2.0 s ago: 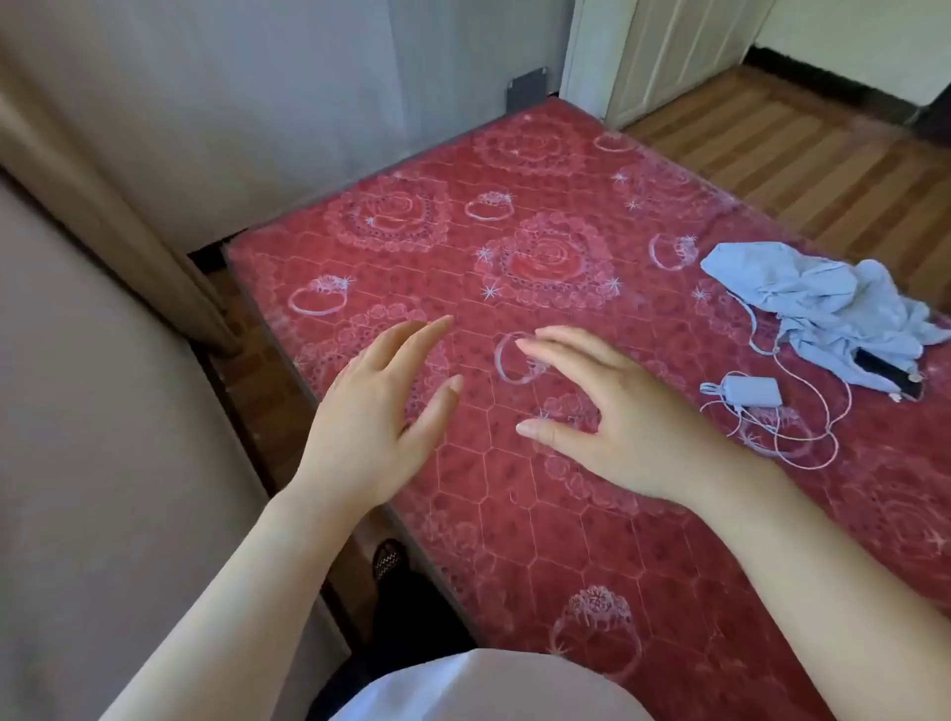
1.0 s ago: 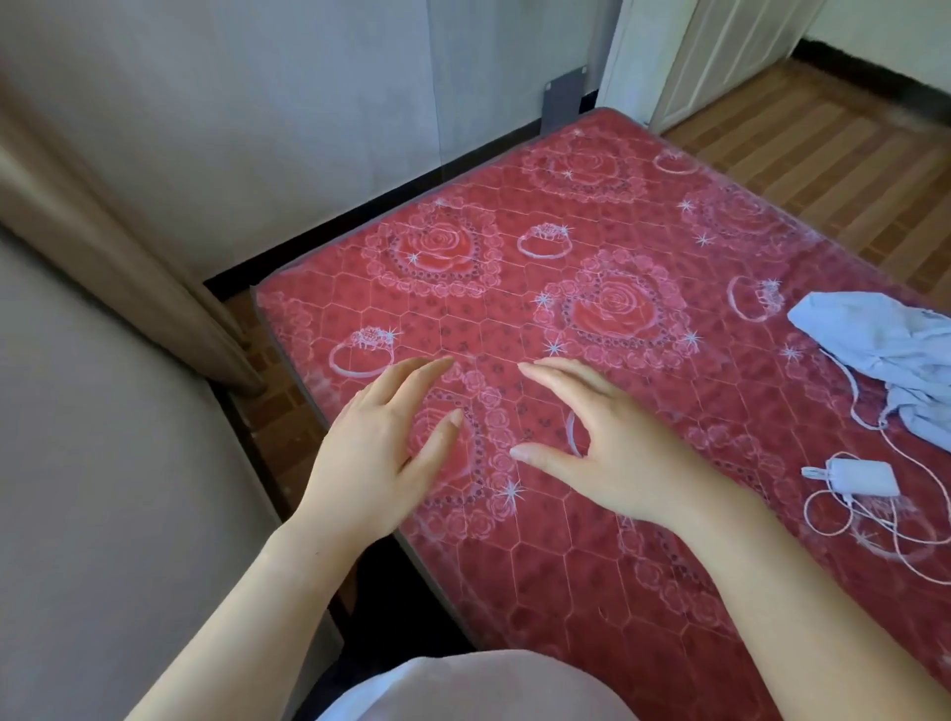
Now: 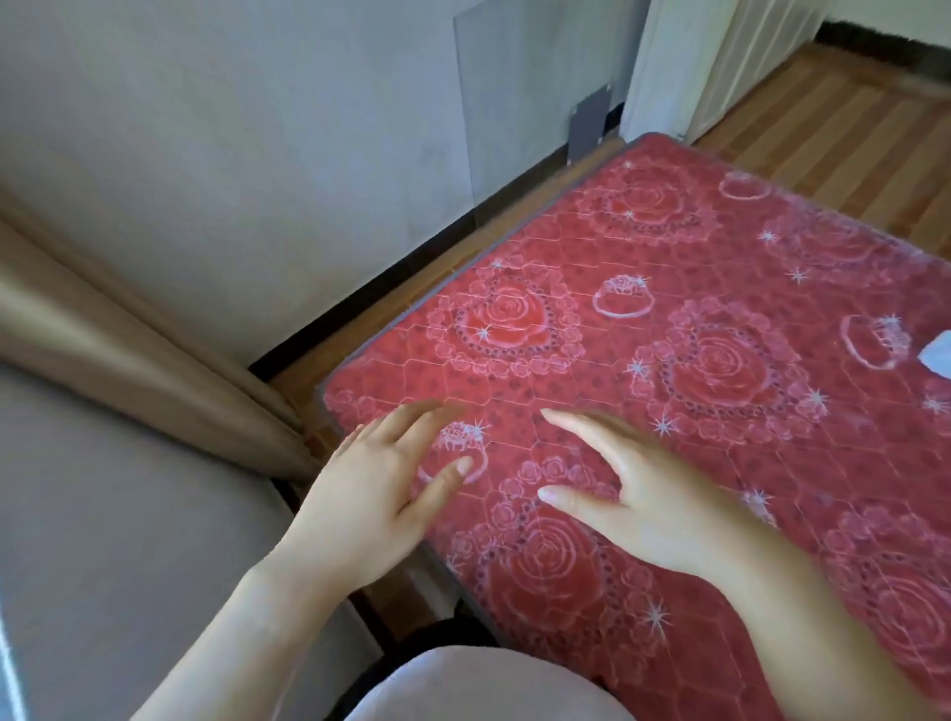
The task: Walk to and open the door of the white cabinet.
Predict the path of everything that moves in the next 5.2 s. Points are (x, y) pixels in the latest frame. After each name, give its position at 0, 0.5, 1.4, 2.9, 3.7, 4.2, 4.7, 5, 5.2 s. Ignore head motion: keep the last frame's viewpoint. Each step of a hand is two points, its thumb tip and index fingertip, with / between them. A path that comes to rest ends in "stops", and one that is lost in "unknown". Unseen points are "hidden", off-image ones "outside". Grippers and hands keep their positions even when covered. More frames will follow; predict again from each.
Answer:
left hand: (469, 456)/(469, 405) (409, 368)/(412, 331) (280, 145)/(309, 143) (209, 34)/(250, 40) outside outside outside outside outside
right hand: (536, 491)/(531, 406) (442, 388)/(436, 321) (295, 188)/(320, 153) (220, 61)/(256, 43) (323, 9)/outside outside outside outside outside

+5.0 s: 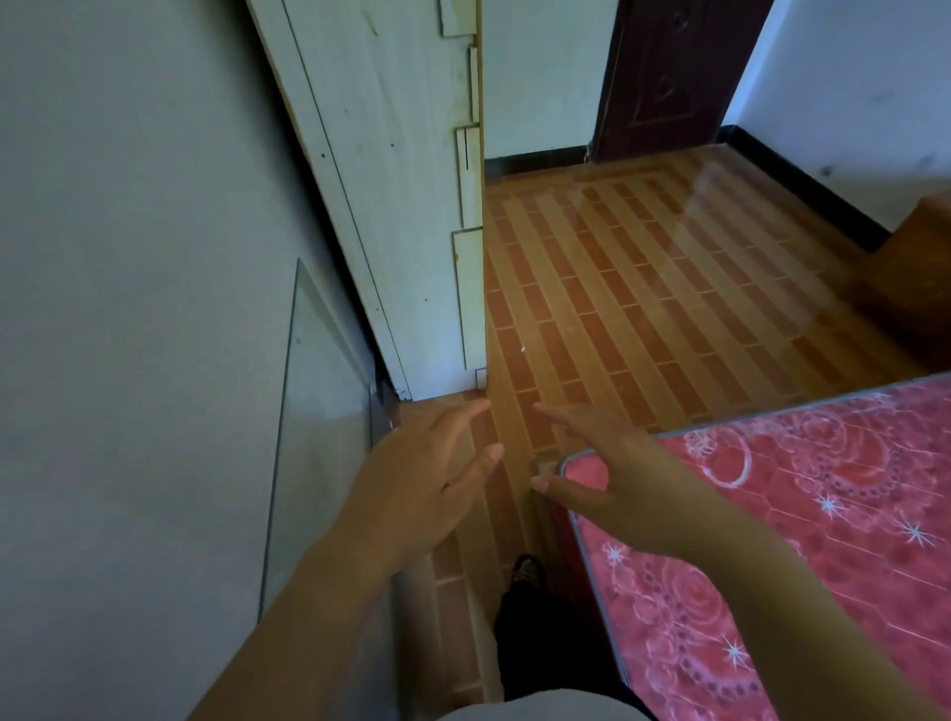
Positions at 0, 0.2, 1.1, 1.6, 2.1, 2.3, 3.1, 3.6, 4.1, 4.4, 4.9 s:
left hand: (510, 442)/(501, 392) (505, 309)/(500, 283) (530, 129)/(538, 133) (644, 94)/(652, 93) (666, 48)/(667, 49) (655, 36)/(655, 37) outside outside outside outside outside
right hand: (531, 478)/(527, 395) (531, 337)/(530, 279) (542, 156)/(554, 129) (650, 101)/(665, 84) (681, 51)/(685, 40) (664, 37)/(667, 25) outside outside outside outside outside

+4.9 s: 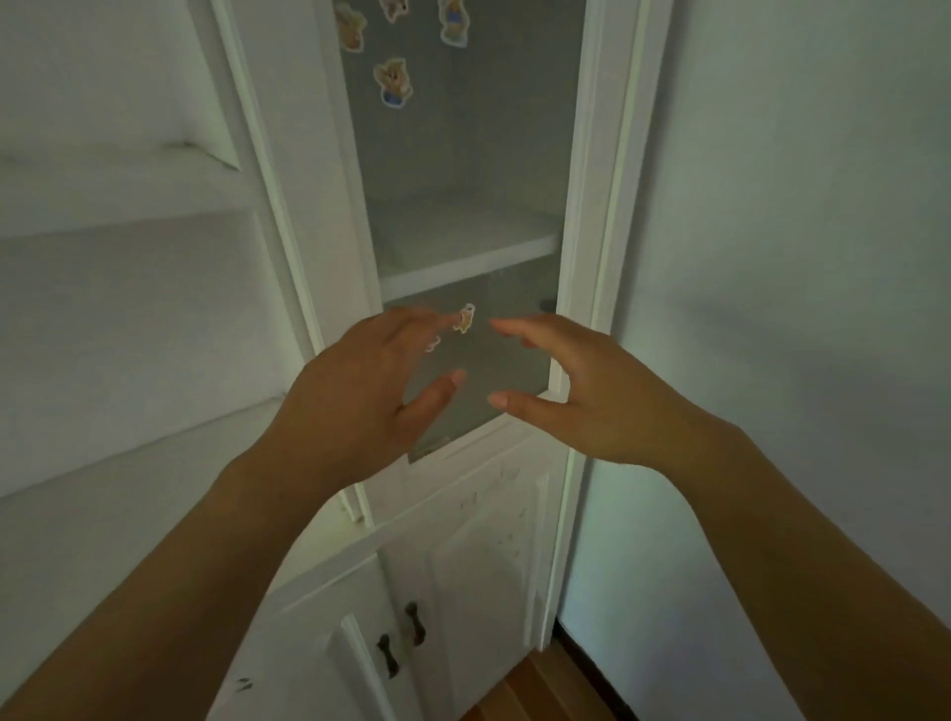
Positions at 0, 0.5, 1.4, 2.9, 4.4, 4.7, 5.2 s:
white cabinet door with glass panel: (461, 193) (461, 193) (461, 193) (461, 193) outside outside outside
left hand: (465, 371)/(461, 315) (418, 235)/(390, 167) outside outside outside outside outside
right hand: (488, 388)/(484, 314) (440, 239)/(425, 150) outside outside outside outside outside

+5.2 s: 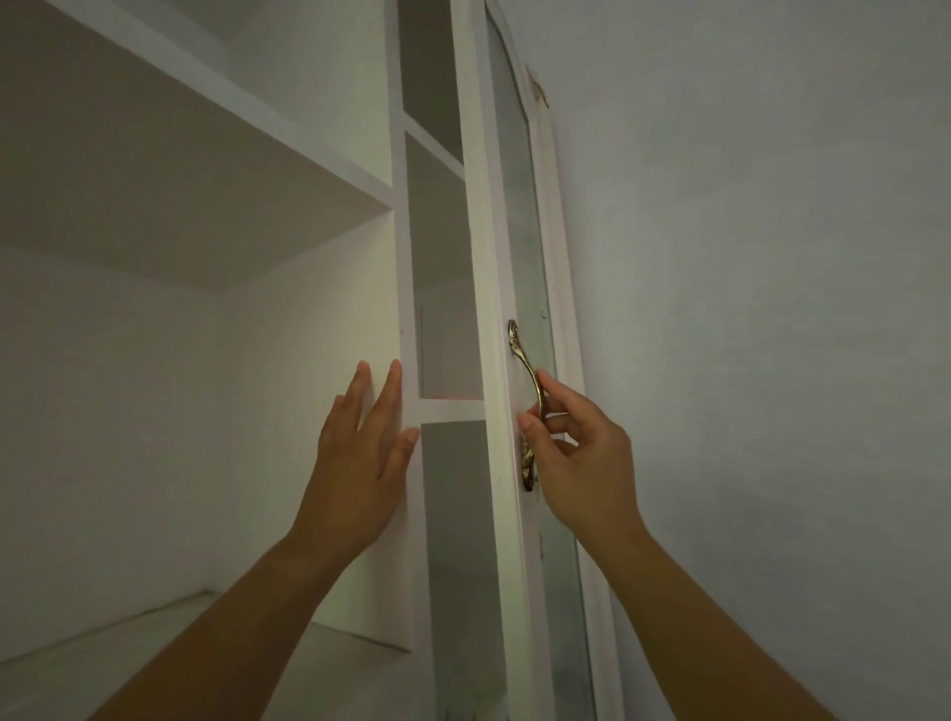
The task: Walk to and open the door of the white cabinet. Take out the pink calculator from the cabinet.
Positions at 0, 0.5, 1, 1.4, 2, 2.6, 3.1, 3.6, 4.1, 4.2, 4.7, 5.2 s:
white cabinet door with glass panel: (526, 364) (531, 366) (612, 351) (658, 353) (725, 385) (735, 383) (710, 388) (707, 397) (715, 403) stops
left hand: (422, 426)/(391, 362) (430, 418)/(405, 354) (670, 445)/(643, 372) (802, 450)/(751, 381) (906, 455)/(865, 392) (889, 501)/(865, 439) (851, 512)/(821, 449) (843, 509)/(813, 449) (858, 524)/(823, 473) (848, 533)/(811, 486) (732, 533)/(687, 507) (575, 444)/(544, 418)
right hand: (523, 413)/(532, 369) (534, 409)/(545, 366) (678, 402)/(684, 355) (773, 396)/(771, 355) (944, 542)/(916, 487) (939, 560)/(929, 503) (883, 557)/(917, 485) (888, 554)/(904, 484) (894, 549)/(889, 497) (889, 548)/(881, 500) (742, 560)/(724, 517) (567, 474)/(560, 432)

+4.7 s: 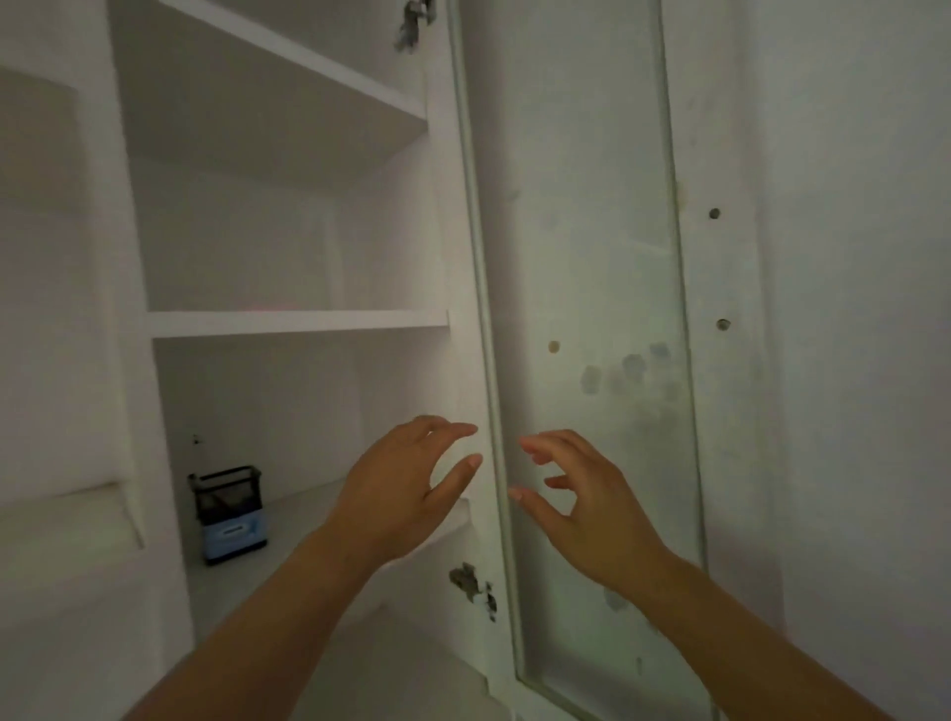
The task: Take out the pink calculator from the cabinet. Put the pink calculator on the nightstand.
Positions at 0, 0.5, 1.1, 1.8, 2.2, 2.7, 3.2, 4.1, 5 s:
pink calculator: (269, 309) (269, 309) (269, 309) (301, 307) (313, 300) (390, 362) (588, 647) hidden hidden
left hand: (477, 456)/(480, 425) (305, 356)/(313, 328) (263, 313)/(265, 280) (277, 307)/(273, 275) (274, 305)/(271, 268) (327, 328)/(335, 290) (498, 631)/(508, 584) unknown
right hand: (508, 485)/(511, 437) (322, 389)/(329, 343) (278, 300)/(280, 274) (310, 311)/(307, 287) (319, 294)/(315, 280) (400, 344)/(396, 329) (597, 625)/(589, 607) unknown

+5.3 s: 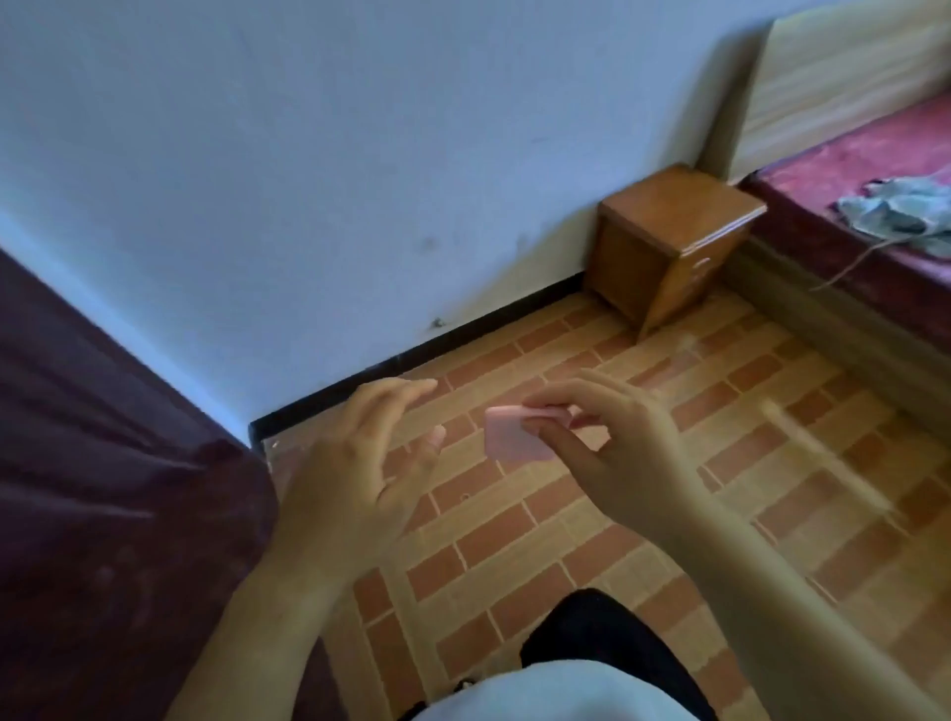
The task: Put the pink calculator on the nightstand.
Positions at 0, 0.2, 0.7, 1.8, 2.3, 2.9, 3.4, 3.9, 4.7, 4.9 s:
pink calculator: (523, 433) (677, 367) (947, 232) outside (930, 70) (859, 42) (793, 52) (730, 116) (694, 162) (690, 170)
left hand: (442, 431)/(444, 381) (642, 333)/(643, 301) (925, 188)/(916, 182) outside (918, 54)/(901, 58) (845, 33)/(830, 38) (784, 42)/(767, 50) (723, 108)/(708, 115) (702, 144)/(691, 148) (701, 148)/(690, 151)
right hand: (534, 421)/(520, 401) (689, 364)/(682, 341) outside outside (931, 71)/(929, 62) (861, 39)/(855, 37) (794, 51)/(790, 49) (731, 115)/(729, 114) (704, 168)/(697, 161) (703, 178)/(693, 170)

